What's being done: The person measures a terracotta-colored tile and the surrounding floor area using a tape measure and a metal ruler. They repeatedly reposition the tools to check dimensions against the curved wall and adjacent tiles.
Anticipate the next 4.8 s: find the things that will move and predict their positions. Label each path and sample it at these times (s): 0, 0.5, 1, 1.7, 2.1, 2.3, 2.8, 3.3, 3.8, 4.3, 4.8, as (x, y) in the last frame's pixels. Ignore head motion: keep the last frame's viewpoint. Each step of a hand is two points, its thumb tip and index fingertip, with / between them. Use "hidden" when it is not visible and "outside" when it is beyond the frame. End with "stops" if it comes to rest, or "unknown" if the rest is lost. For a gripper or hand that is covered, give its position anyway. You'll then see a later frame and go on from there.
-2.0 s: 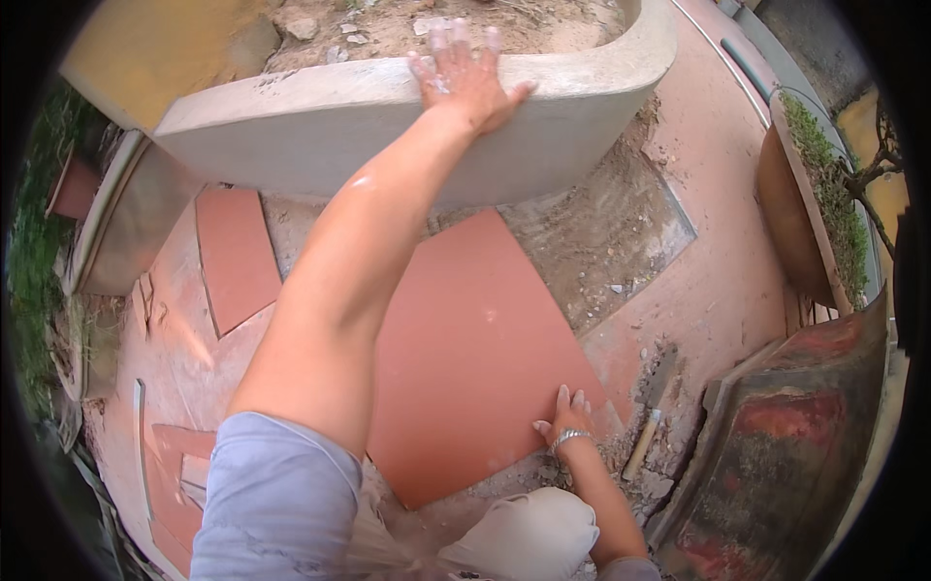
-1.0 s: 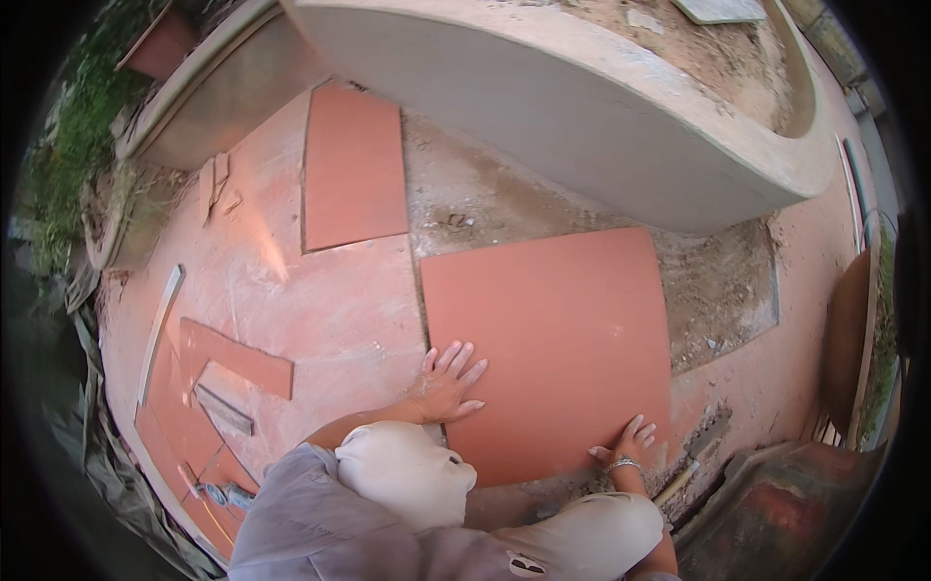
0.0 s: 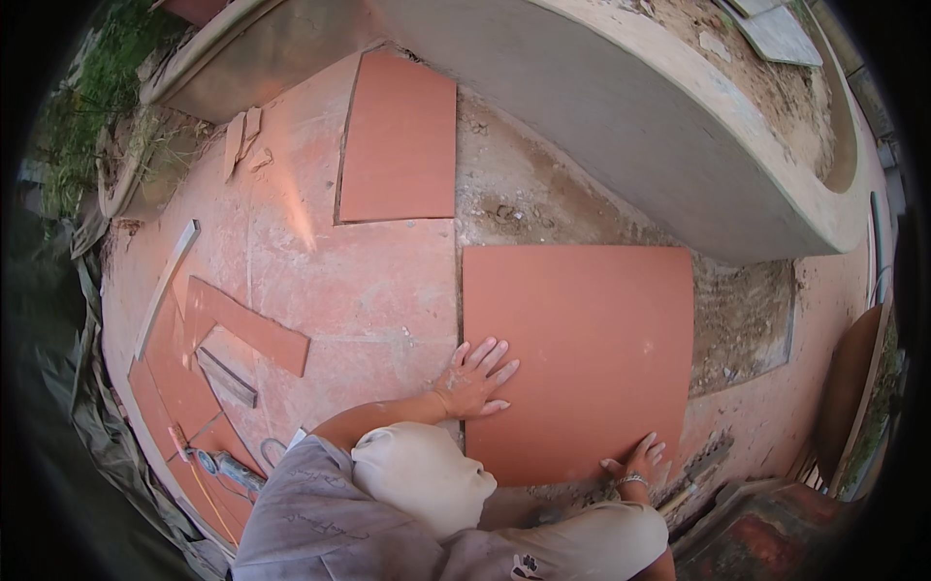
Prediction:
large square terracotta tile: (579, 363) (579, 364) (578, 364) (578, 363) (576, 362) (577, 362) (578, 365) (557, 353) stops
teal and black tape measure: hidden hidden hidden hidden hidden hidden hidden (295, 501) (295, 501) (304, 494) (313, 523)

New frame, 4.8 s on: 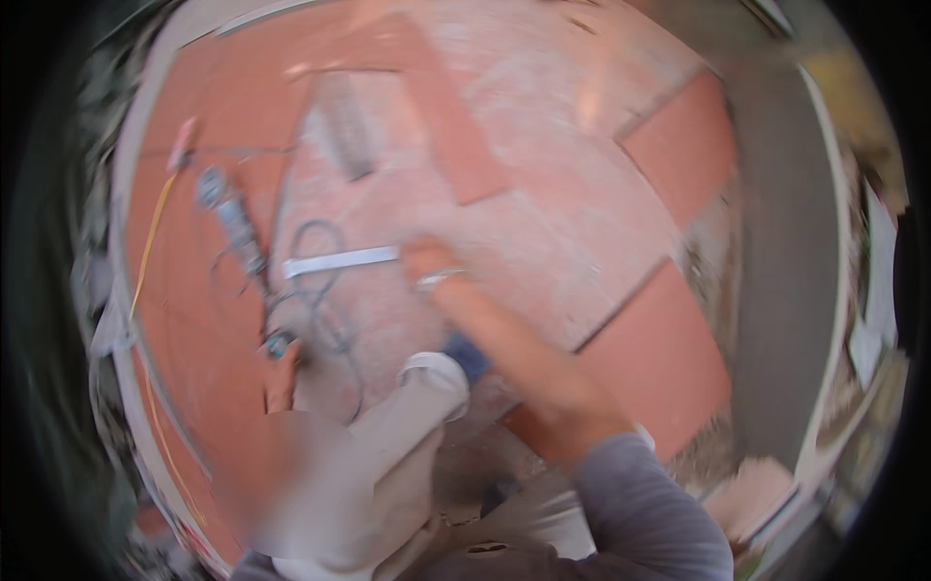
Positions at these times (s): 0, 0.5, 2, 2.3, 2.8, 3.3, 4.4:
large square terracotta tile: (647, 370) (647, 370) (636, 379) (640, 378) (637, 383) (625, 389) (625, 389)
teal and black tape measure: (279, 344) (312, 279) (467, 322) (457, 314) (446, 322) (519, 316) (556, 391)
short silver metal ruler bar: (343, 260) (379, 239) (528, 354) (543, 354) (491, 407) (541, 273) (622, 299)
left hand: (293, 341)/(276, 341) (278, 278)/(307, 254) (457, 281)/(478, 289) (441, 269)/(466, 278) (434, 280)/(457, 290) (496, 270)/(532, 292) (590, 391)/(564, 326)
right hand: (409, 264)/(405, 254) (443, 272)/(439, 244) (569, 372)/(571, 360) (562, 389)/(561, 367) (526, 422)/(524, 396) (524, 349)/(536, 321) (588, 379)/(579, 357)

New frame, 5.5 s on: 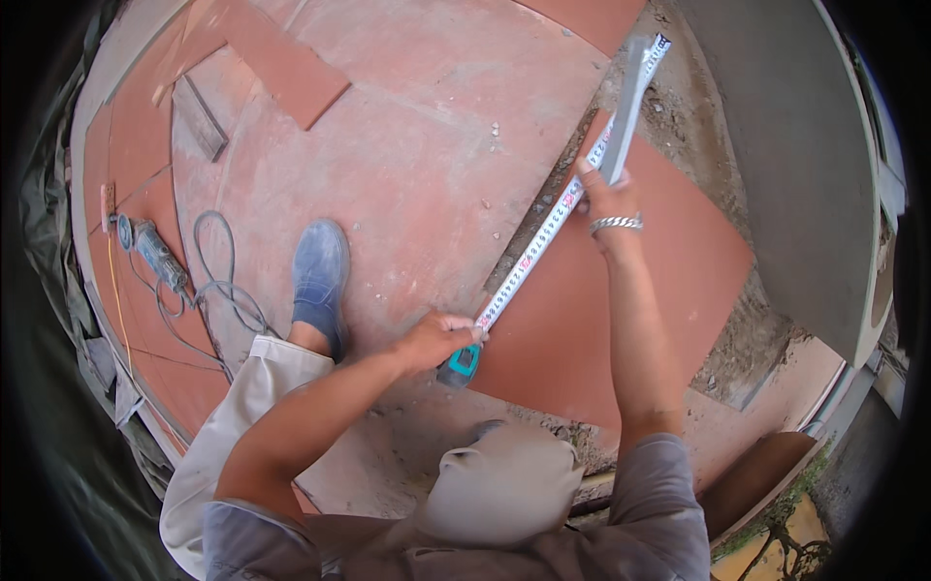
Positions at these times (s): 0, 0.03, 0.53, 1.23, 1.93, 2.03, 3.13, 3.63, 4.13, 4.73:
teal and black tape measure: (461, 363) (462, 359) (467, 356) (472, 362) (476, 363) (476, 363) (483, 361) (480, 359) stops
short silver metal ruler bar: (626, 110) (617, 112) (619, 84) (609, 86) (602, 86) (601, 85) (602, 86) (606, 86) (611, 86) (636, 65)
left hand: (478, 340)/(482, 345) (478, 333)/(481, 339) (477, 320)/(476, 324) (479, 318)/(466, 328) stops
right hand: (579, 161)/(585, 172) (575, 159)/(583, 170) (574, 133)/(583, 140) (570, 139)/(581, 145) (567, 141)/(579, 147) (567, 141)/(578, 146) (567, 141)/(579, 147) (570, 139)/(580, 143) (573, 133)/(586, 141) (596, 102)/(605, 109)

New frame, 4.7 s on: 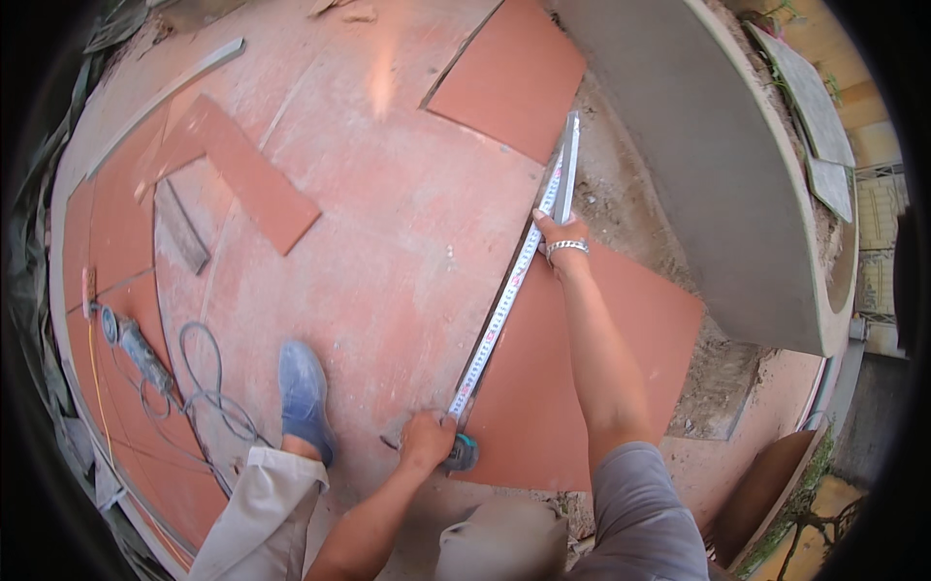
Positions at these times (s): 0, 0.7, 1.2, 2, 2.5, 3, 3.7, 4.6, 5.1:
teal and black tape measure: (460, 452) (461, 451) (464, 450) (464, 447) (462, 447) (462, 447) (397, 455) hidden hidden
short silver metal ruler bar: (567, 168) (590, 100) (583, 95) (581, 96) (571, 89) (604, 104) (787, 241) (593, 355) (595, 357)
left hand: (452, 417)/(444, 426) (456, 422)/(448, 430) (456, 424)/(449, 431) (455, 423)/(448, 432) (456, 424)/(449, 431) (454, 421)/(446, 428) (413, 413)/(406, 418) unknown
right hand: (535, 211)/(544, 215) (564, 136)/(576, 142) (565, 134)/(580, 143) (563, 132)/(579, 143) (562, 133)/(577, 144) (592, 143)/(602, 153) (745, 252)/(733, 258) (579, 393)/(585, 389) (580, 391)/(582, 396)

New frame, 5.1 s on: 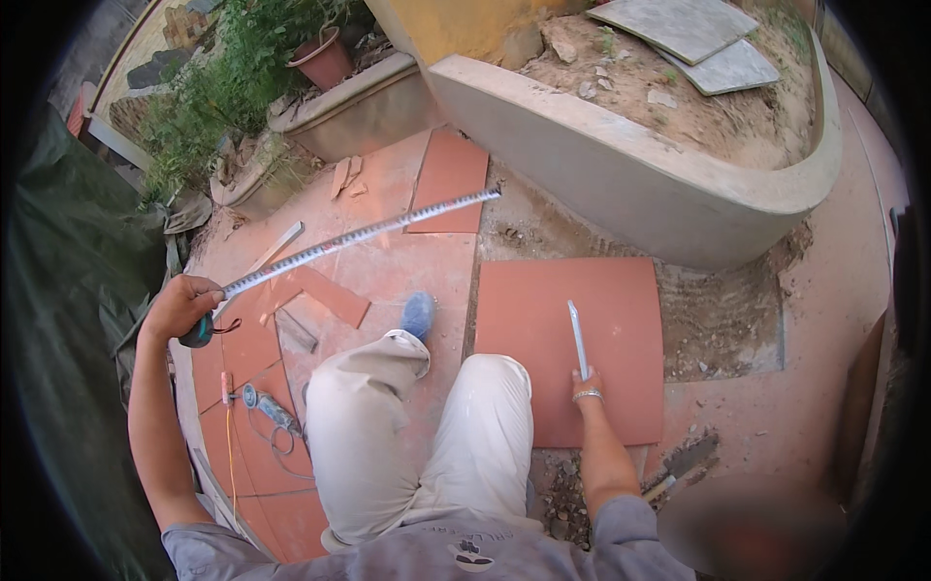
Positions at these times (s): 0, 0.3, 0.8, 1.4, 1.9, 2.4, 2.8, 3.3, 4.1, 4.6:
teal and black tape measure: (198, 331) (268, 325) (349, 267) (375, 228) stops
short silver metal ruler bar: (577, 340) (600, 349) (635, 250) (573, 240) (572, 234) stops
left hand: (218, 299)/(218, 302) (291, 306)/(293, 308) (369, 257)/(370, 260) (393, 221)/(393, 225) (390, 218)/(391, 220) stops
right hand: (575, 370)/(583, 375) (591, 377)/(593, 379) (611, 280)/(616, 282) (555, 231)/(556, 236) (551, 228)/(553, 232) (548, 224)/(550, 229) stops

